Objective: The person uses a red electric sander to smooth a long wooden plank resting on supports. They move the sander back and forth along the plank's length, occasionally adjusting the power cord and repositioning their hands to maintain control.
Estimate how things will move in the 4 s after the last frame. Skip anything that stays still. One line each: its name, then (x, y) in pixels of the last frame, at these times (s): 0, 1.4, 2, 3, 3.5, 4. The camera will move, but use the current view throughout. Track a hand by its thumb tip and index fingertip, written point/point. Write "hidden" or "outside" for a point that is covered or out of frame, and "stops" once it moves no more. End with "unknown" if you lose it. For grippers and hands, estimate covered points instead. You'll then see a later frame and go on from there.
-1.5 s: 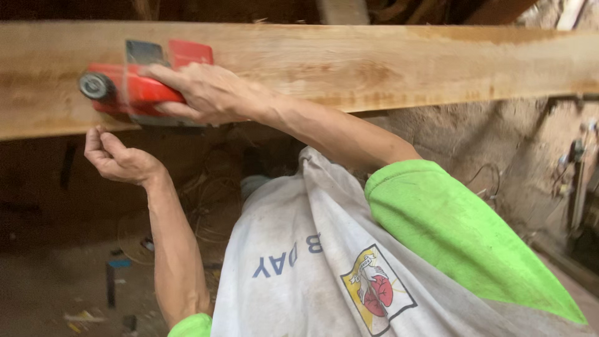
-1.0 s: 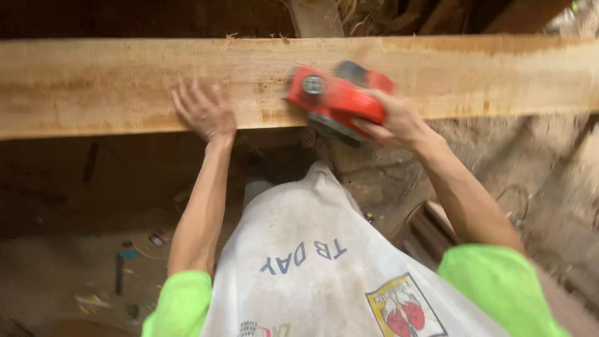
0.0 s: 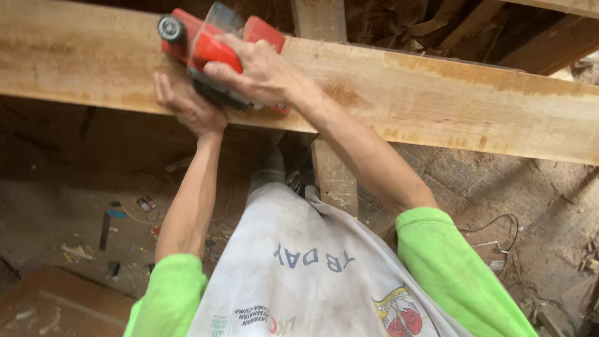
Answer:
red electric planer: (223, 62) (212, 42) (425, 122) (302, 73) hidden hidden
black power cord: (351, 181) (351, 181) (351, 181) (351, 181) (370, 149) (469, 153)
left hand: (192, 87)/(164, 75) (200, 84)/(176, 76) (271, 93)/(255, 86) (269, 108)/(253, 104) (324, 131)/(315, 128) (381, 208)/(376, 213)
right hand: (213, 68)/(218, 44) (219, 60)/(213, 16) (425, 137)/(432, 100) (296, 75)/(285, 37) unknown

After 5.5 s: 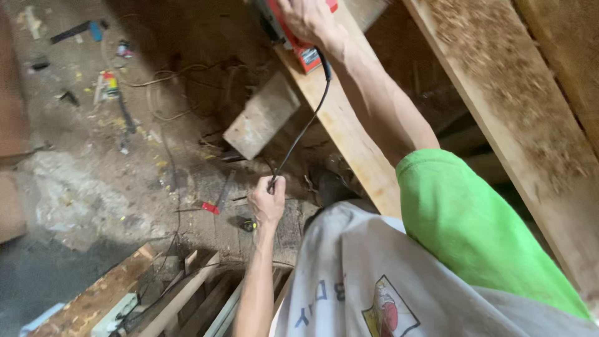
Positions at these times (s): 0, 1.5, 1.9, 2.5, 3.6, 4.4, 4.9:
red electric planer: (298, 22) (360, 47) (392, 105) (475, 213) (524, 317) (515, 294) outside
black power cord: (304, 129) (384, 156) (410, 193) (442, 274) outside outside (450, 294)
left hand: (282, 177)/(277, 177) (357, 176)/(342, 162) (364, 194)/(350, 179) (384, 226)/(390, 208) (429, 310)/(410, 312) (428, 323)/(411, 326) (413, 313)/(406, 310)
right hand: (296, 12)/(287, 0) (357, 36)/(364, 18) (400, 111)/(398, 89) (481, 235)/(488, 205) (532, 334)/(535, 305) (525, 301)/(523, 281) unknown

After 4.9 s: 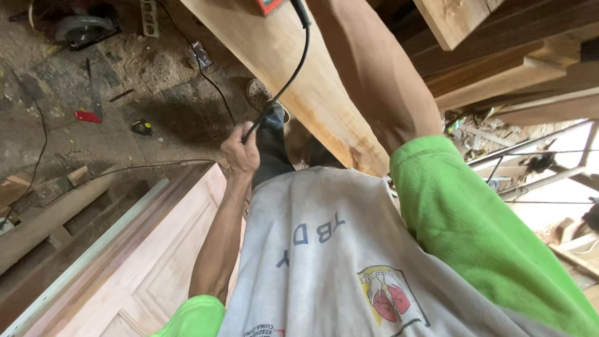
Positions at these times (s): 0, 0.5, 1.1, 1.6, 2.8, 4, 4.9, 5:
red electric planer: (346, 77) (386, 134) (371, 137) hidden (316, 132) (299, 55) (443, 163) (433, 150)
black power cord: (285, 86) (414, 180) (378, 192) (359, 178) (357, 181) (338, 151) (415, 223) (411, 216)
left hand: (251, 125)/(252, 128) (326, 169)/(317, 175) (331, 182)/(324, 190) (307, 203)/(309, 207) (307, 203)/(311, 203) (303, 185)/(303, 190) (381, 190)/(371, 192) (372, 189)/(362, 191)

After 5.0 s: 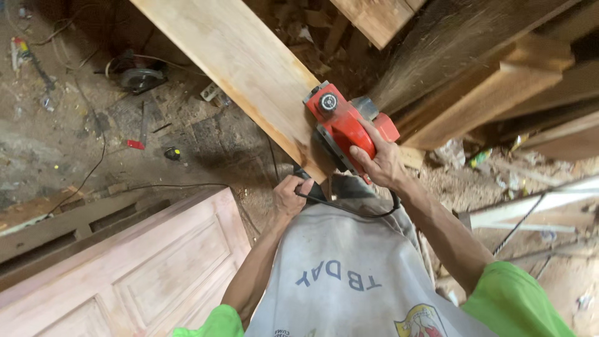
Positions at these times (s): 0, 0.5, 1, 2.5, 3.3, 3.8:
red electric planer: (348, 129) (235, 34) (200, 25) outside (377, 129) (426, 121)
black power cord: (356, 213) (275, 140) (260, 124) (209, 84) (394, 195) (413, 207)
left hand: (311, 180)/(304, 184) (240, 156)/(240, 165) (222, 144)/(223, 154) (213, 131)/(216, 137) (325, 177)/(326, 165) (355, 202)/(347, 188)
right hand: (354, 148)/(360, 118) (221, 24)/(223, 1) (184, 17)/(186, 3) outside (368, 131)/(366, 128) (420, 133)/(423, 125)

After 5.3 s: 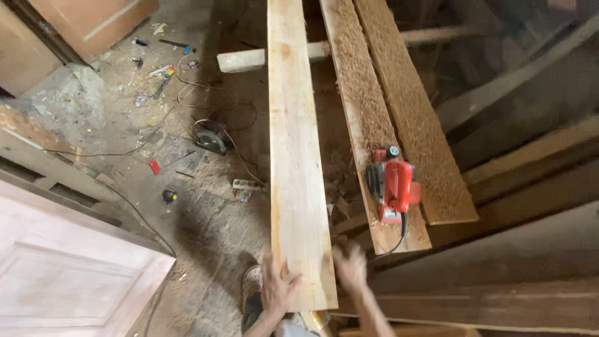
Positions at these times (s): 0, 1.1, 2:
left hand: (301, 277)/(268, 253) (295, 256)/(322, 258) (281, 268)/(263, 274)
right hand: (339, 249)/(351, 249) (308, 287)/(323, 281) (312, 286)/(313, 286)

